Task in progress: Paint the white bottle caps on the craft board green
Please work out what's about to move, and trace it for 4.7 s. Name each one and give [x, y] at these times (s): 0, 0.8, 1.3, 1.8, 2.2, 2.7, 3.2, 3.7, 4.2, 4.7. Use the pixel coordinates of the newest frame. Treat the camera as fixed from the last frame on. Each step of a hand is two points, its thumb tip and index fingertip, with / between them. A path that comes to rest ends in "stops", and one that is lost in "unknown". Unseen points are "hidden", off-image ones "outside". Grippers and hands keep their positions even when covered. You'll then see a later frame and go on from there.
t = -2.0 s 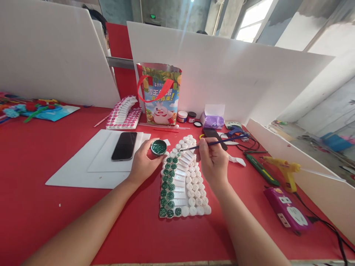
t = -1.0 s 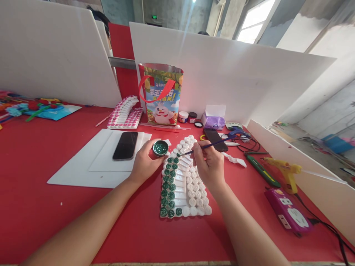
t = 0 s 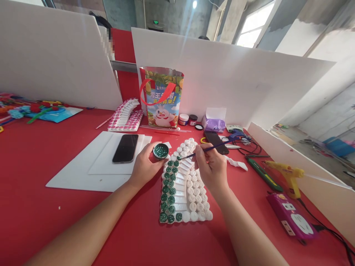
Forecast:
blue-handled paintbrush: [206, 150] [208, 149] [211, 147] [209, 147] [209, 147] [209, 147] [207, 148] [210, 148] [200, 153] [207, 151]
right hand: [197, 147]/[196, 155] [199, 145]/[198, 154] [200, 145]/[198, 152] [200, 146]/[198, 153] [200, 145]/[199, 153] [200, 145]/[198, 152] [200, 145]/[198, 153] [202, 144]/[200, 151] [186, 151]/[182, 156] [195, 147]/[191, 152]

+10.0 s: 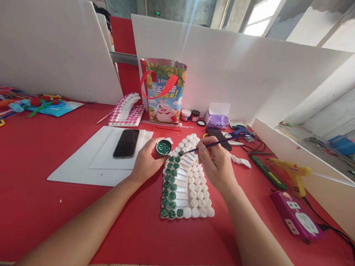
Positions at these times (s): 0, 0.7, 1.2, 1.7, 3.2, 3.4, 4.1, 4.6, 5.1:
blue-handled paintbrush: [209, 145] [199, 151] [212, 146] [214, 145] [214, 145] [212, 145] stops
right hand: [201, 144]/[200, 151] [185, 150]/[182, 152] [200, 145]/[198, 148] [202, 146]/[201, 152] [204, 144]/[202, 151] [203, 144]/[202, 152] [201, 147]/[199, 152] stops

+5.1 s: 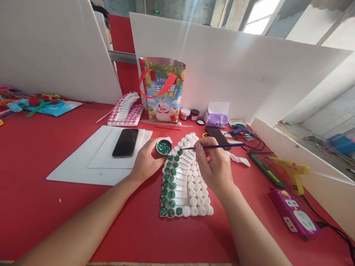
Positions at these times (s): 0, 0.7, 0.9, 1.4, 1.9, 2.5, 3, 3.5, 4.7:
blue-handled paintbrush: [211, 146] [210, 146] [209, 146] [208, 146] [216, 147] [194, 152] [209, 144] [220, 143] [215, 144]
right hand: [199, 146]/[197, 150] [198, 146]/[196, 150] [198, 146]/[196, 150] [198, 147]/[196, 150] [200, 145]/[197, 147] [182, 152]/[179, 155] [198, 142]/[196, 145] [207, 141]/[204, 144] [204, 143]/[202, 148]

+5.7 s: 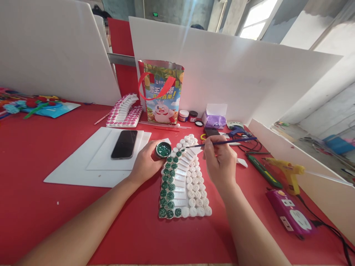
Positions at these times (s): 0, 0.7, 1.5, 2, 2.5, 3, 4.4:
right hand: [208, 142]/[206, 147] [206, 142]/[204, 148] [203, 144]/[201, 150] [208, 142]/[206, 149] [205, 143]/[204, 149] [207, 143]/[206, 149] [201, 143]/[200, 148]

